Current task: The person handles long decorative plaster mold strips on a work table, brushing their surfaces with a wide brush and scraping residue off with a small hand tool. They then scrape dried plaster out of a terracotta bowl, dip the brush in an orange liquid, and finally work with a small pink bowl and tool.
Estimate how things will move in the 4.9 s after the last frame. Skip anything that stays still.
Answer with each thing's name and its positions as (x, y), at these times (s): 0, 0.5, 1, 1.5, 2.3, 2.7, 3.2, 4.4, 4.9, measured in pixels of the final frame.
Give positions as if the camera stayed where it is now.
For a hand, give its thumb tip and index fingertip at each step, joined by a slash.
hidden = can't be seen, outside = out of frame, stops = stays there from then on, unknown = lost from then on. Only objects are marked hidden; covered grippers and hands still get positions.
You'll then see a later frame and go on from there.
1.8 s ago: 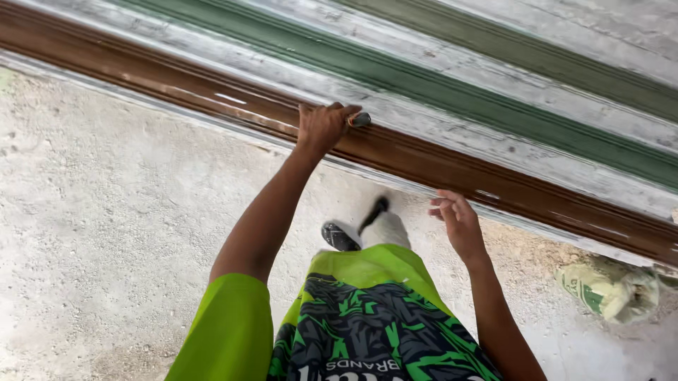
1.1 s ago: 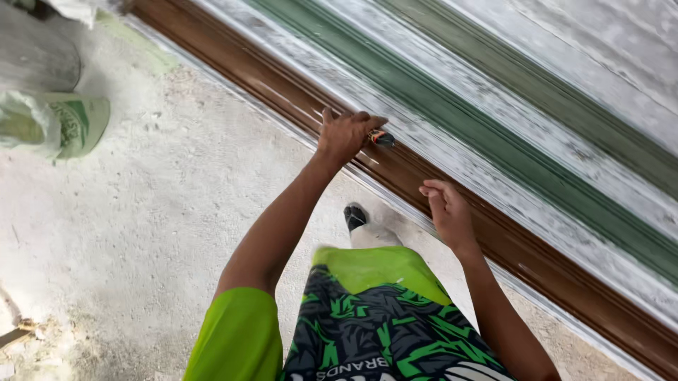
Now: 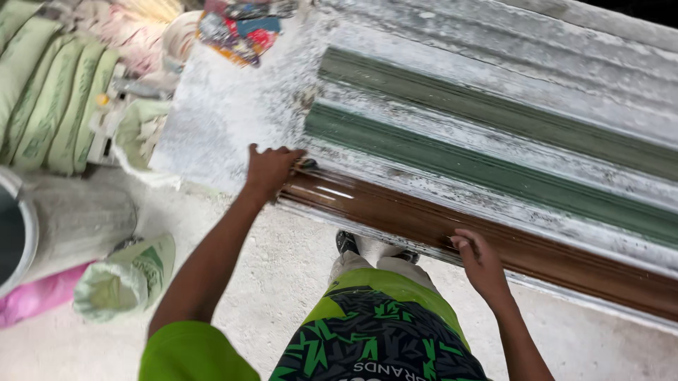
wide wooden-handled paintbrush: (300, 164) (373, 158) (294, 136) (462, 189) outside outside outside outside outside
left hand: (296, 169)/(304, 150) (372, 169)/(393, 157) (293, 135)/(316, 136) (449, 193)/(473, 191) outside outside outside outside outside
right hand: (462, 243)/(457, 231) (491, 271)/(489, 261) (478, 270)/(475, 261) (511, 305)/(508, 296) outside outside outside outside outside

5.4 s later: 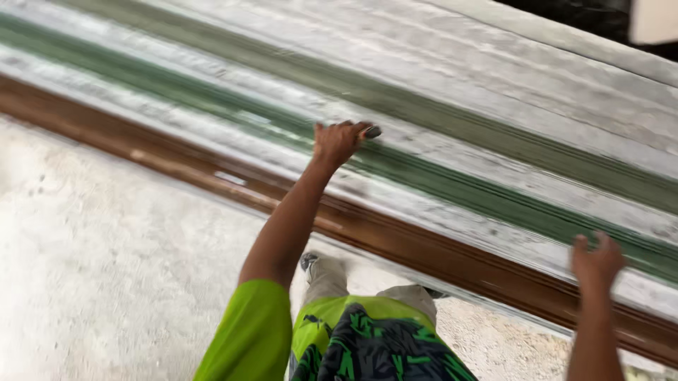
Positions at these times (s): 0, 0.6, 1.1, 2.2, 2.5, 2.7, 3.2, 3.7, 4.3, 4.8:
wide wooden-handled paintbrush: (363, 133) (233, 84) (113, 45) outside outside (48, 47) (224, 100) (346, 140) (488, 207) (603, 250)
left hand: (366, 133)/(371, 123) (221, 86)/(234, 72) (101, 43)/(116, 33) outside outside (55, 44)/(64, 41) (234, 107)/(239, 96) (357, 149)/(361, 137) (495, 214)/(499, 200) (614, 256)/(617, 241)
right hand: (578, 224)/(597, 224) (290, 141)/(300, 136) (165, 94)/(177, 92) (188, 141)/(209, 146) (187, 146)/(204, 145) (187, 154)/(204, 151) (235, 237)/(247, 230) (335, 300)/(347, 294) (497, 323)/(504, 317) (626, 324)/(638, 320)

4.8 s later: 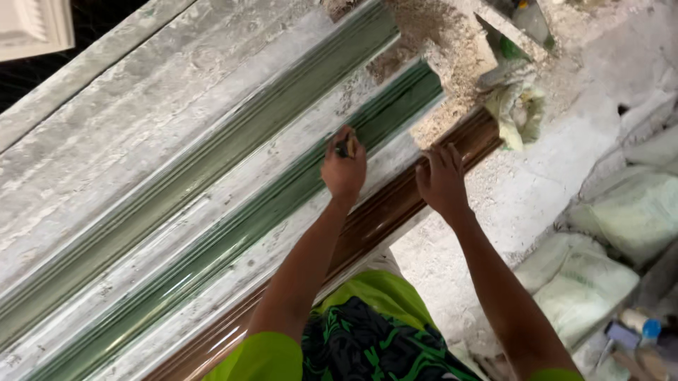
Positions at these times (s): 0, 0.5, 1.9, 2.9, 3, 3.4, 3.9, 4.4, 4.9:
wide wooden-handled paintbrush: (346, 145) (431, 34) (7, 292) outside outside outside outside outside outside
left hand: (356, 140)/(346, 125) (457, 21)/(440, 15) (21, 288)/outside outside outside outside outside outside outside
right hand: (420, 169)/(425, 154) (417, 177)/(419, 162) (145, 342)/(144, 328) outside outside outside outside outside outside

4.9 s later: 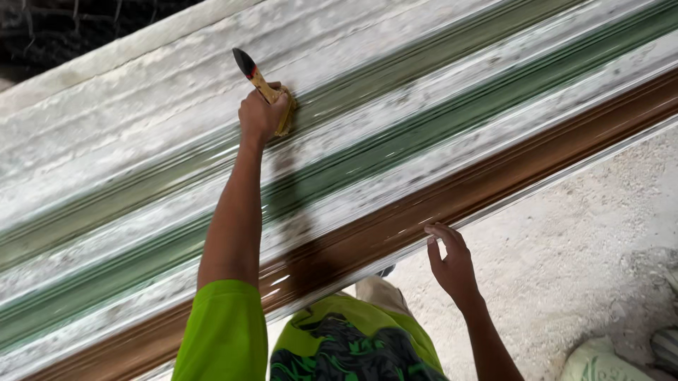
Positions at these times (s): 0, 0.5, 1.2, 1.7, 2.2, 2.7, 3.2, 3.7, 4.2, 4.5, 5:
wide wooden-handled paintbrush: (267, 92) (403, 32) outside outside outside outside (485, 8) (339, 83) (159, 157) (33, 216) outside
left hand: (284, 94)/(277, 87) (412, 34)/(401, 32) outside outside outside outside (486, 10)/(467, 22) (347, 81)/(330, 92) (179, 151)/(170, 164) (60, 205)/(57, 214) outside
right hand: (430, 241)/(428, 230) (530, 152)/(525, 142) outside outside outside outside outside (461, 140)/(454, 131) (316, 183)/(311, 175) (209, 243)/(205, 236) (136, 315)/(139, 302)

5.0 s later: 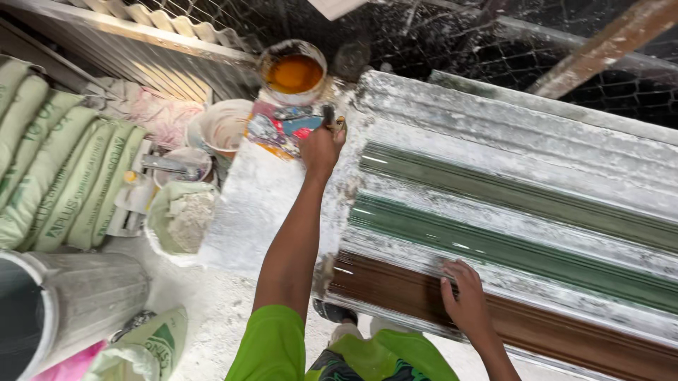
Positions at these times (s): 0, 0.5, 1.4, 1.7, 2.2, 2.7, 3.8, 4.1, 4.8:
wide wooden-handled paintbrush: (335, 122) (283, 96) (300, 69) stops
plaster-coated terracotta-colored bowl: (227, 127) (227, 127) (237, 137) (242, 140) (218, 158) (272, 208) (232, 205) stops
small gray rectangular scoop container: hidden (240, 142) (240, 142) (238, 143) (197, 153) (254, 212) (285, 189) (274, 186) (320, 166)
left hand: (343, 129)/(331, 133) (289, 97)/(293, 100) (221, 139)/(190, 143) (231, 157)/(235, 162) (170, 200)/(179, 190) (249, 259)/(250, 248) (209, 187)/(212, 147) (217, 185)/(215, 187) (203, 165)/(200, 153)
right hand: (443, 279)/(443, 269) (300, 208)/(298, 193) (300, 207)/(297, 189) (306, 207)/(303, 190) (291, 172)/(296, 154) (265, 234)/(277, 212) (311, 219)/(330, 183) (301, 215)/(323, 181) (328, 180)/(356, 165)

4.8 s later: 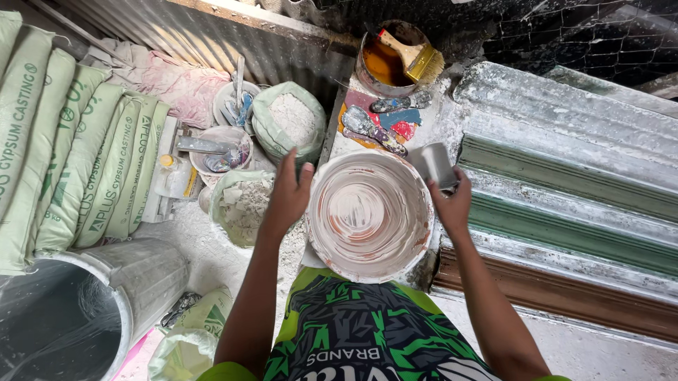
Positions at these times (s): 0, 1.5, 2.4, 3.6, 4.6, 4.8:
plaster-coated terracotta-colored bowl: (369, 215) (356, 203) (356, 194) (362, 175) (359, 163) (384, 208)
left hand: (307, 165)/(293, 149) (313, 203)/(296, 177) (330, 189)/(322, 165) (311, 190)/(311, 177) (313, 174)/(306, 165) (330, 198)/(334, 183)
right hand: (429, 177)/(456, 161) (389, 153)/(385, 139) (386, 170)/(390, 143) (381, 215)/(389, 199) (388, 165)/(389, 149) (421, 209)/(423, 193)

